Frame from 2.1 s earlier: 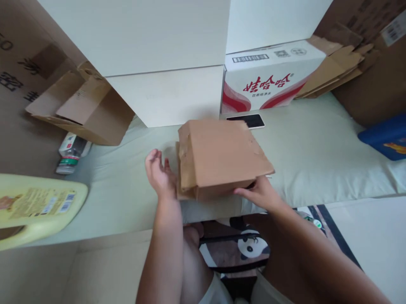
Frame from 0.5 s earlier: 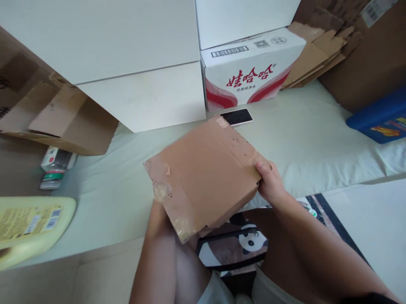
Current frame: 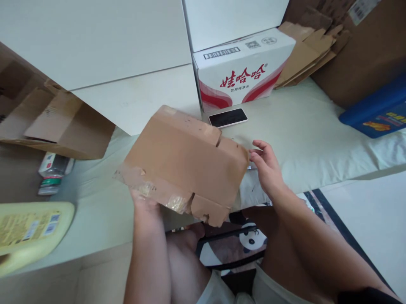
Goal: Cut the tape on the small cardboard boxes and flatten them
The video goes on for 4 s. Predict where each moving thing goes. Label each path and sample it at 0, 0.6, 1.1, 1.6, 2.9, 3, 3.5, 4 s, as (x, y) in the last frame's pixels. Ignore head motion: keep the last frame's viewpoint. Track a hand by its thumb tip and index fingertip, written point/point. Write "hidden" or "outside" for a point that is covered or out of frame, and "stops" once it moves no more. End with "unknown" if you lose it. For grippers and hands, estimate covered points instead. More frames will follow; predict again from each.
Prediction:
small brown taped cardboard box: (185, 165) (205, 174) (379, 87) (302, 61) stops
small brown taped cardboard box: (60, 123) (60, 123) (60, 123) (60, 123) (188, 188) (197, 179) (193, 180) (186, 161)
left hand: (132, 166)/(147, 169) (136, 167)/(145, 165) (135, 167)/(140, 175) (118, 174)/(124, 195) (61, 206)/(110, 184) (82, 202)/(136, 181) (146, 166)/(150, 163) (151, 162)/(166, 168)
right hand: (251, 152)/(252, 143) (251, 169)/(252, 173) (365, 126)/(368, 140) (215, 125)/(215, 121) (208, 198)/(216, 209) (211, 182)/(214, 186) (233, 170)/(228, 157) (217, 200)/(209, 168)

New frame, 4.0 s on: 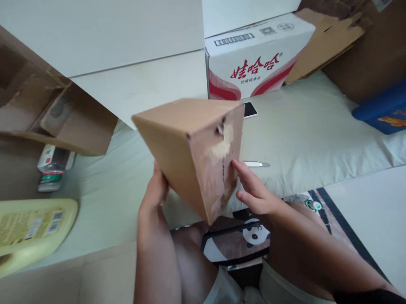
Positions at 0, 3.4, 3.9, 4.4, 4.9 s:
small brown taped cardboard box: (193, 156) (199, 150) (200, 151) (202, 143) (199, 148)
left hand: (160, 156)/(175, 163) (154, 158)/(169, 154) (145, 157)/(155, 165) (143, 163)/(165, 154) (160, 160)/(164, 161)
right hand: (235, 196)/(225, 163) (226, 184)/(225, 156) (235, 171)/(235, 155) (232, 171)/(228, 161) (232, 172)/(228, 163)

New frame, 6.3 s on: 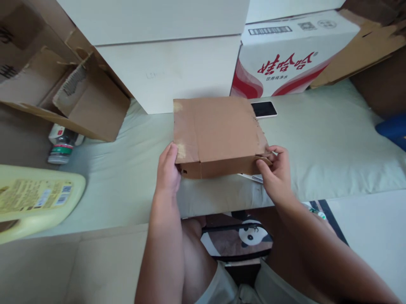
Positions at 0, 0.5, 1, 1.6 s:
small brown cardboard box with tabbed flaps: (76, 98) (76, 98) (76, 98) (109, 136)
left hand: (175, 142)/(181, 147) (152, 149)/(155, 161) (120, 159)/(122, 180) (67, 196)/(75, 199)
right hand: (256, 160)/(265, 150) (251, 175)/(255, 181) (68, 146)/(46, 145) (91, 157)/(74, 144)

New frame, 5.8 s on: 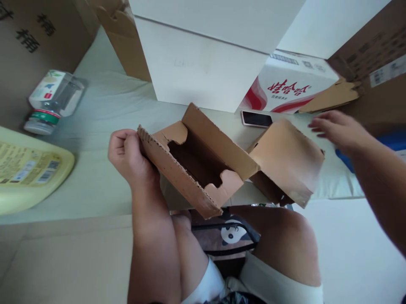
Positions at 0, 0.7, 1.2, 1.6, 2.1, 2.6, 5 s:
small brown taped cardboard box: (287, 162) (277, 168) (276, 174) (274, 171) (269, 189) (269, 182) hidden
small brown cardboard box with tabbed flaps: (197, 165) (200, 163) (201, 165) (200, 166) (201, 172) (195, 172) hidden
right hand: (311, 127)/(310, 128) (258, 130)/(253, 133) (248, 132)/(248, 134) (254, 127)/(257, 122) (232, 137)/(234, 139) (276, 155)/(281, 148) unknown

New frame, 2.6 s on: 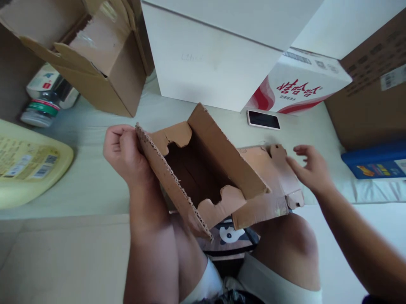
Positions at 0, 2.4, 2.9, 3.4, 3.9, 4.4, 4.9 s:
small brown taped cardboard box: (271, 184) hidden hidden (325, 105) stops
small brown cardboard box with tabbed flaps: (200, 173) hidden (222, 174) (229, 164) (256, 162) (263, 175) (251, 195)
white utility knife: hidden hidden hidden (231, 234) (316, 183) (352, 201) (341, 217)

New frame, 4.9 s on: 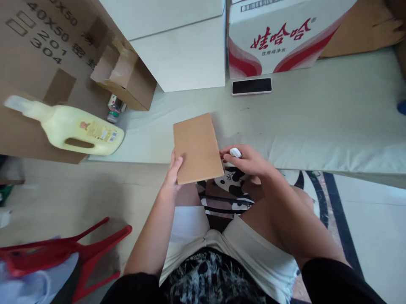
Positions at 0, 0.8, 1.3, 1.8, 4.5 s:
small brown cardboard box with tabbed flaps: (198, 149) (205, 141) (223, 147) (236, 150) (200, 130)
white utility knife: (235, 153) (261, 136) (243, 148) (263, 126) (246, 121)
left hand: (178, 154)/(180, 146) (181, 150)/(183, 140) (207, 132)/(201, 120) (216, 127)/(217, 123) (182, 145)/(180, 148)
right hand: (223, 155)/(219, 156) (255, 129)/(245, 127) (238, 156)/(228, 146) (241, 116)/(233, 123) (225, 148)/(225, 151)

